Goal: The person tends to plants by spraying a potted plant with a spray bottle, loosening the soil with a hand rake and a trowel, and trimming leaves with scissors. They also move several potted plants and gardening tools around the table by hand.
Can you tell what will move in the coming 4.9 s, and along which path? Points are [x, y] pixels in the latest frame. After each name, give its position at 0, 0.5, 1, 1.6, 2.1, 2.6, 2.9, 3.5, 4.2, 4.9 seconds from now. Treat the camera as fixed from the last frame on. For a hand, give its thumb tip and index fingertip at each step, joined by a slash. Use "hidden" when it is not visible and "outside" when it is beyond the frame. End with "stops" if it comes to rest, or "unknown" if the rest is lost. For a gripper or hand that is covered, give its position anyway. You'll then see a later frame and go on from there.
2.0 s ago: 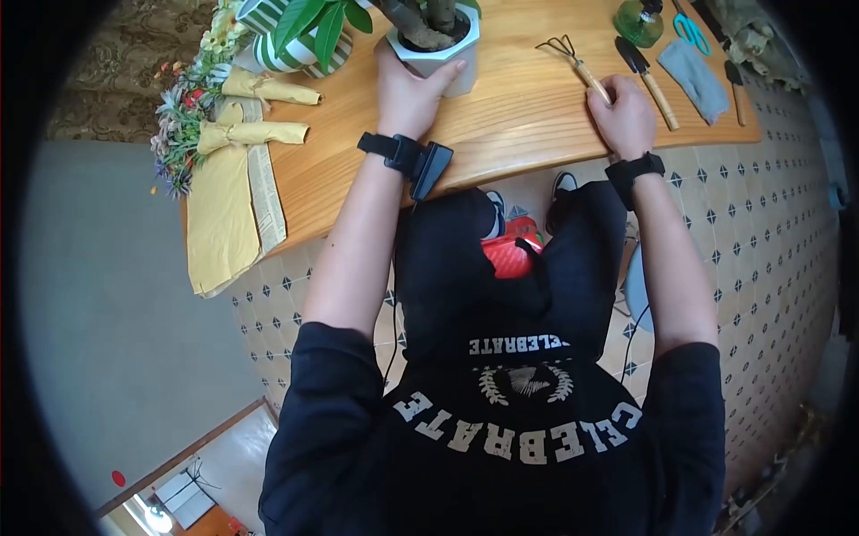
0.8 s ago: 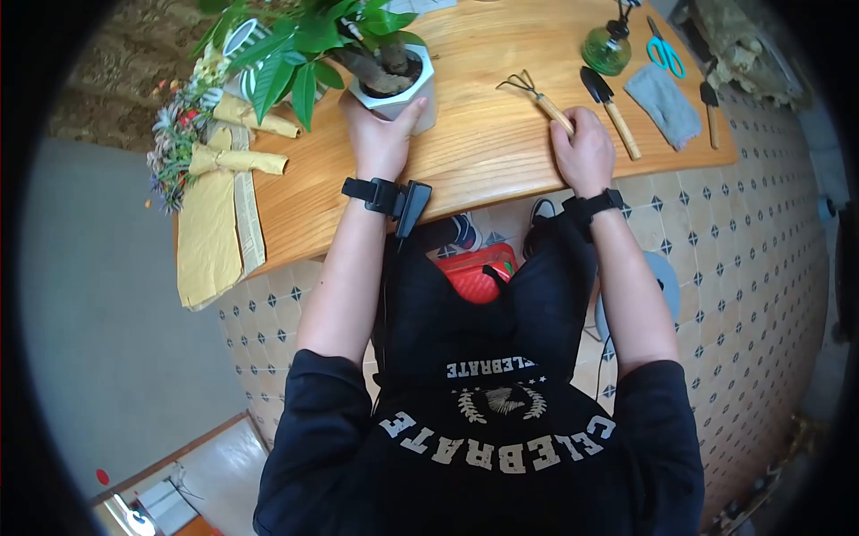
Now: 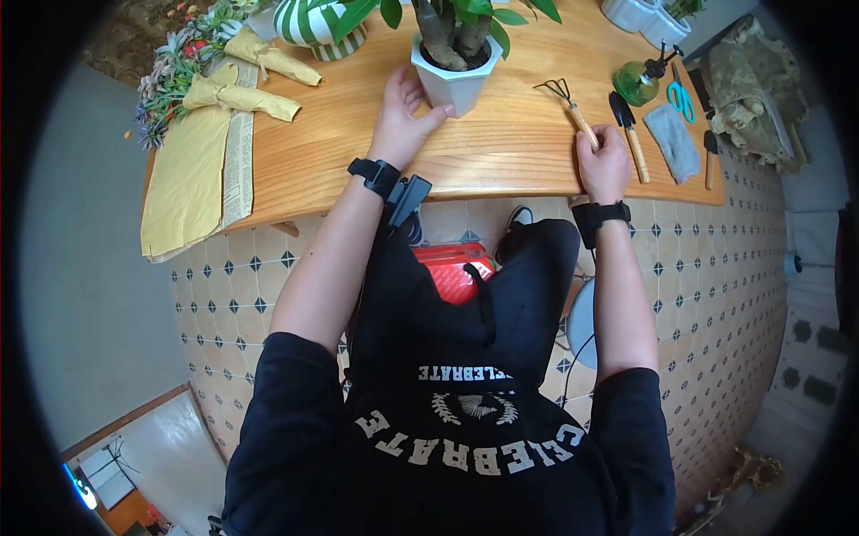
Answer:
money tree in white faceted pot: [455, 67] [457, 68] [457, 62] [440, 36] [438, 22] [438, 24] [439, 24] [424, 22] stops
hand rake with wooden handle: [574, 111] [572, 110] [602, 102] [528, 46] [524, 27] [527, 31] [517, 25] [511, 30] [519, 18] [505, 34]
left hand: [451, 110]/[405, 69] [435, 95]/[428, 73] [474, 90]/[416, 48] [460, 65]/[408, 32] [448, 49]/[413, 16] [446, 52]/[419, 20] [447, 54]/[418, 24] [444, 50]/[420, 24] [434, 48]/[415, 19] [435, 51]/[414, 22]
right hand: [583, 134]/[595, 137] [580, 133]/[591, 134] [600, 132]/[607, 132] [533, 80]/[542, 72] [547, 32]/[535, 37] [544, 39]/[536, 37] [533, 39]/[527, 37] [545, 44]/[534, 41] [550, 40]/[535, 29] [541, 50]/[523, 42]

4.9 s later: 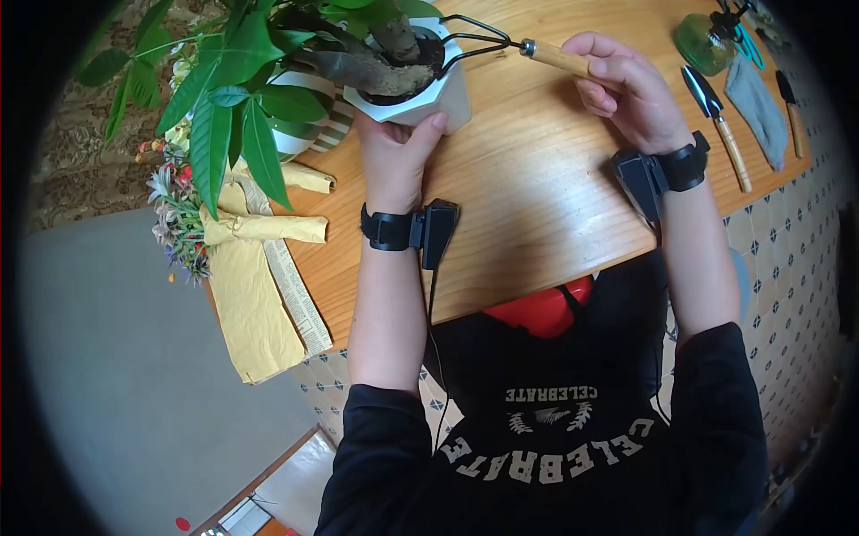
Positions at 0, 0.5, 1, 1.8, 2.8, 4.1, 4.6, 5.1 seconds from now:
money tree in white faceted pot: [408, 75] [413, 77] [411, 75] [420, 65] [405, 82] [420, 61] [402, 78] [410, 72]
hand rake with wooden handle: [533, 50] [523, 47] [510, 46] [539, 28] [571, 57] [584, 23] [558, 87] [532, 100]
left hand: [447, 117]/[395, 76] [456, 116]/[397, 74] [449, 119]/[402, 74] [440, 113]/[389, 74] [443, 114]/[396, 78] [453, 116]/[382, 80] [442, 120]/[370, 88] [439, 113]/[379, 80]
right hand: [596, 62]/[564, 53] [597, 69]/[549, 51] [574, 68]/[536, 52] [602, 48]/[568, 39] [593, 58]/[559, 43] [652, 53]/[603, 46] [603, 136]/[576, 104] [578, 174]/[561, 118]

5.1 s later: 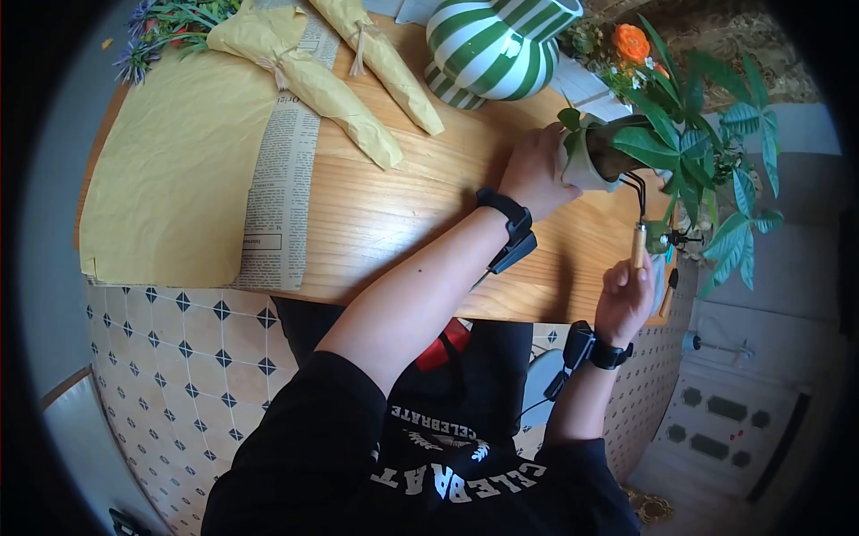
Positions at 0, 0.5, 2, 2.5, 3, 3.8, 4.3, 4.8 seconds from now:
money tree in white faceted pot: [593, 155] [594, 155] [599, 168] stops
hand rake with wooden handle: [640, 230] [639, 236] [626, 245] [632, 257] [657, 239] [619, 210] [622, 146] [619, 94]
left hand: [576, 183]/[568, 132] [580, 188]/[572, 136] [574, 203]/[577, 145] [587, 208]/[584, 143] [580, 200]/[577, 146] [586, 201]/[580, 137] stops
right hand: [645, 271]/[638, 243] [635, 278]/[634, 254] [624, 276]/[618, 264] [628, 288]/[622, 273] [654, 263]/[642, 254] [617, 233]/[604, 224] [638, 138]/[637, 136] [604, 96]/[609, 98]

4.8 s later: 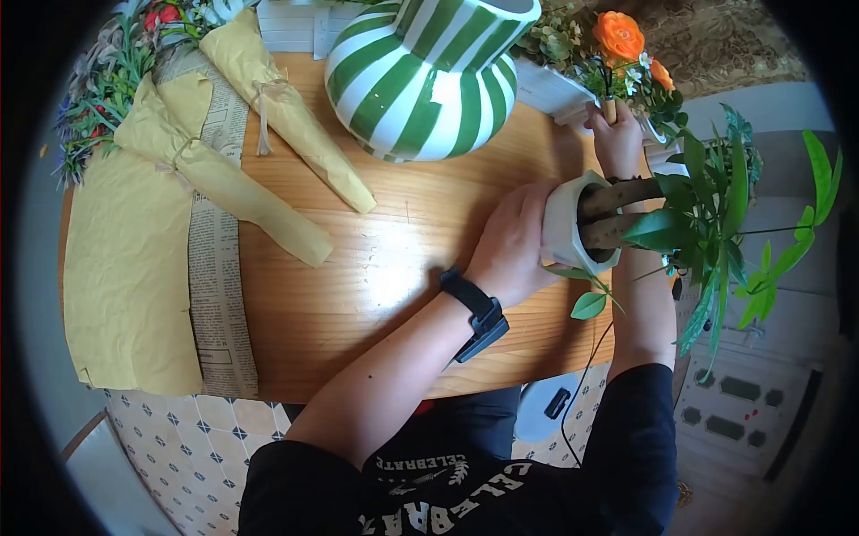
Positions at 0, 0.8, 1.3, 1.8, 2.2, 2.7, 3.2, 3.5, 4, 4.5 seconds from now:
money tree in white faceted pot: [584, 224] [582, 226] [580, 224] [586, 223] [582, 218] [572, 208] stops
hand rake with wooden handle: [608, 102] [612, 98] [612, 100] [632, 202] [634, 295] [595, 302] [606, 306] [599, 292] [603, 288] [603, 283]
left hand: [568, 262]/[560, 183] [567, 260]/[556, 185] [567, 258]/[553, 184] [568, 259]/[558, 184] [565, 265]/[551, 188] [561, 253]/[539, 171] [567, 260]/[539, 175] unknown
right hand: [589, 106]/[595, 107] [591, 103]/[595, 108] [590, 106]/[593, 109] [626, 180]/[635, 165] [606, 314]/[615, 297] [583, 328]/[583, 308] [596, 337]/[594, 302] [581, 331]/[589, 292] [587, 325]/[584, 299] [584, 324]/[589, 288]

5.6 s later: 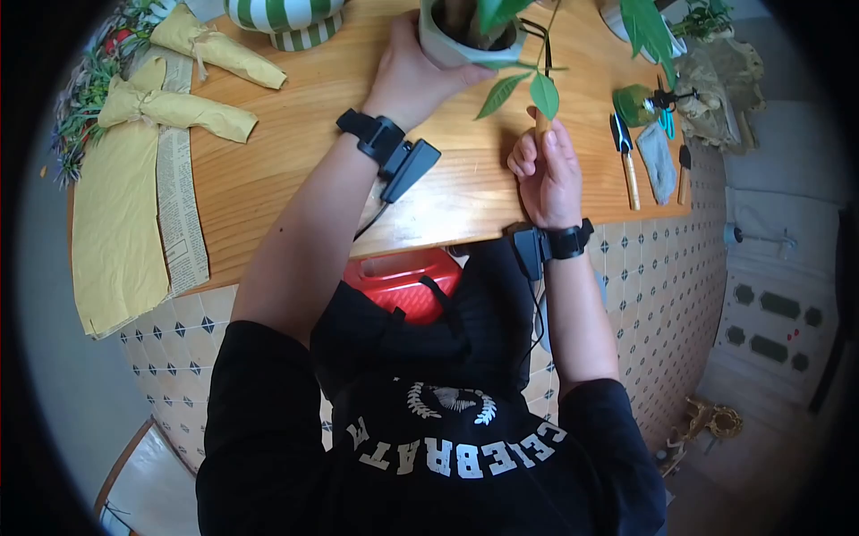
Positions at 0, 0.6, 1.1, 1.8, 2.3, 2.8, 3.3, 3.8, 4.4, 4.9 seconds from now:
left hand: [485, 70]/[426, 16] [469, 84]/[440, 13] [468, 73]/[444, 10] [479, 83]/[440, 11] [474, 76]/[451, 22] [455, 71]/[449, 29] [470, 74]/[456, 20] [487, 79]/[444, 12] [481, 57]/outside [480, 74]/[455, 11]

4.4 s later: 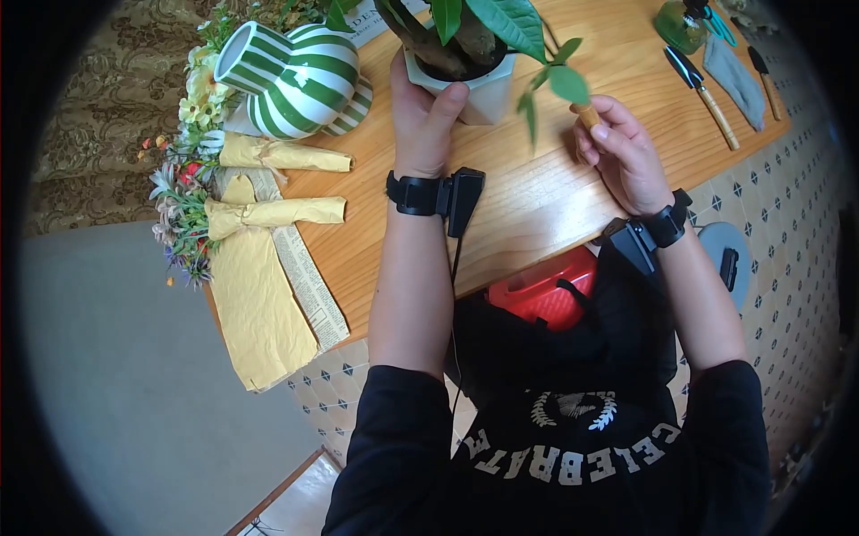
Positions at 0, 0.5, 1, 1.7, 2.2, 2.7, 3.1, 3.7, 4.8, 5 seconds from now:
money tree in white faceted pot: [460, 67] [460, 65] [456, 62] [463, 61] [474, 60] [476, 57] [479, 58] [480, 52] [477, 53] [473, 54]
hand rake with wooden handle: [577, 102] [570, 93] [573, 88] [565, 84] [568, 88] [563, 87] [565, 82] [576, 77] [574, 99] [579, 94]
left hand: [466, 87]/[422, 36] [483, 97]/[438, 42] [500, 97]/[432, 46] [500, 103]/[442, 48] [506, 103]/[446, 50] [503, 100]/[445, 50] [508, 103]/[450, 52] [510, 99]/[449, 52] [505, 99]/[435, 46] [506, 101]/[436, 52]
right hand: [597, 127]/[578, 106] [595, 127]/[577, 110] [594, 125]/[578, 106] [589, 127]/[574, 106] [592, 129]/[577, 106] [588, 127]/[576, 104] [591, 128]/[578, 104] [597, 123]/[581, 100] [592, 153]/[586, 133] [592, 160]/[587, 131]

